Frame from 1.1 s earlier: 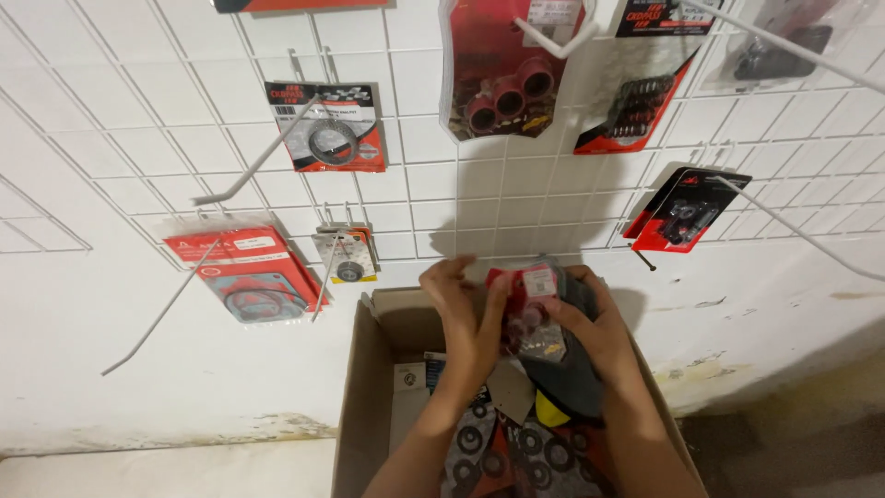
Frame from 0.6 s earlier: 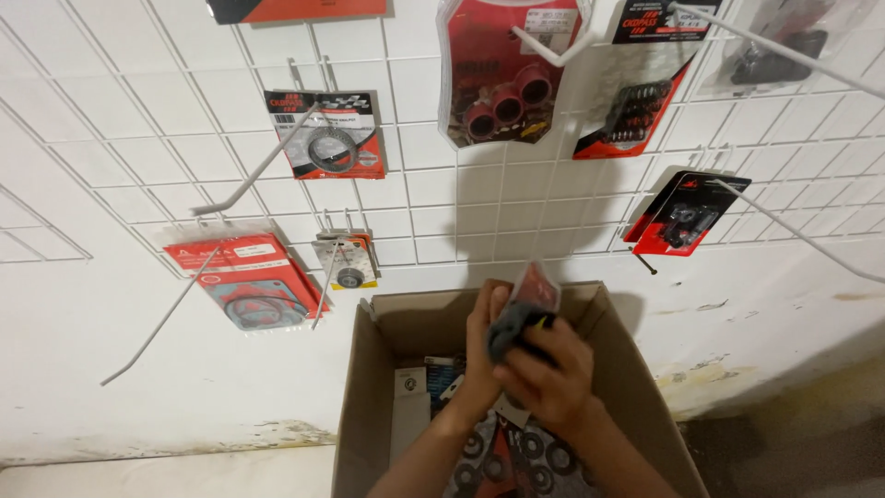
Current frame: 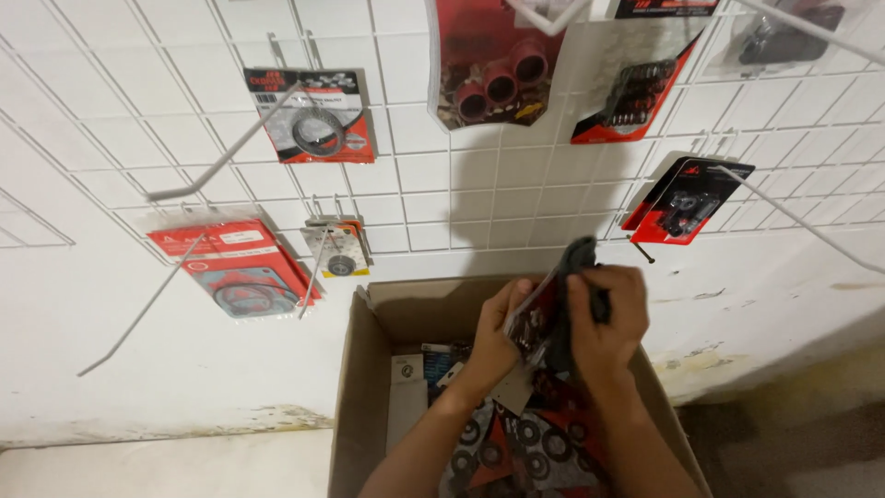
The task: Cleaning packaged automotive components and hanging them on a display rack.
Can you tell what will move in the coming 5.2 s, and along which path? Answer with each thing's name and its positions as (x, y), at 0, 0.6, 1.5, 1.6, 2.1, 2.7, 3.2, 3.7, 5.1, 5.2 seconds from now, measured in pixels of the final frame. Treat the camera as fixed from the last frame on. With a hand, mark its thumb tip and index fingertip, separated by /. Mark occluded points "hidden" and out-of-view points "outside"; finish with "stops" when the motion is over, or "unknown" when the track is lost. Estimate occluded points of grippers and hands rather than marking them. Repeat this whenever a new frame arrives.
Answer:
red blister pack of rollers: (534, 315) (540, 303) (533, 322) (534, 320) (513, 285) (494, 297) (521, 310) (542, 300) (512, 307) (517, 306)
dark gray cleaning cloth: (577, 286) (505, 330) (579, 291) (576, 291) (500, 315) (539, 287) (563, 288) (507, 324) (535, 286) (551, 291)
left hand: (525, 286)/(554, 294) (520, 280)/(533, 302) (530, 294)/(545, 294) (535, 296)/(551, 291) (483, 276)/(499, 273) (479, 258)/(498, 260) (537, 299)/(537, 299) (523, 284)/(549, 292) (519, 289)/(521, 271) (528, 291)/(529, 270)
right hand: (573, 282)/(583, 277) (497, 349)/(506, 351) (570, 286)/(586, 289) (565, 287)/(578, 293) (477, 336)/(495, 333) (528, 294)/(542, 299) (548, 283)/(560, 292) (489, 359)/(498, 344) (523, 291)/(537, 295) (540, 275)/(554, 286)

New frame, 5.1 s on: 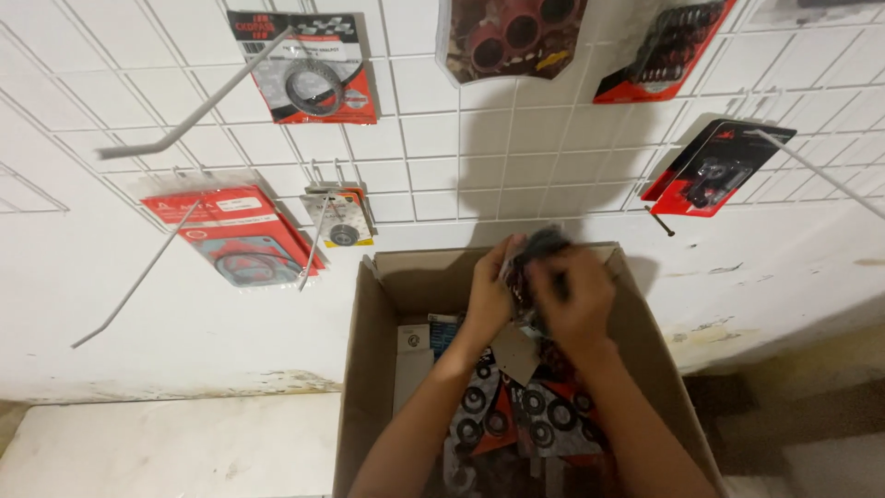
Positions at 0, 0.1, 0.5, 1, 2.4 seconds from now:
dark gray cleaning cloth: (545, 257) (562, 262) (560, 266) (547, 265) (533, 272)
left hand: (527, 259)/(529, 240) (537, 262)/(538, 239) (538, 259)/(553, 248) (541, 263)/(560, 258) (513, 231)/(536, 243)
right hand: (532, 262)/(546, 267) (550, 246)/(566, 257) (558, 253)/(567, 265) (531, 274)/(544, 281) (527, 280)/(541, 279)

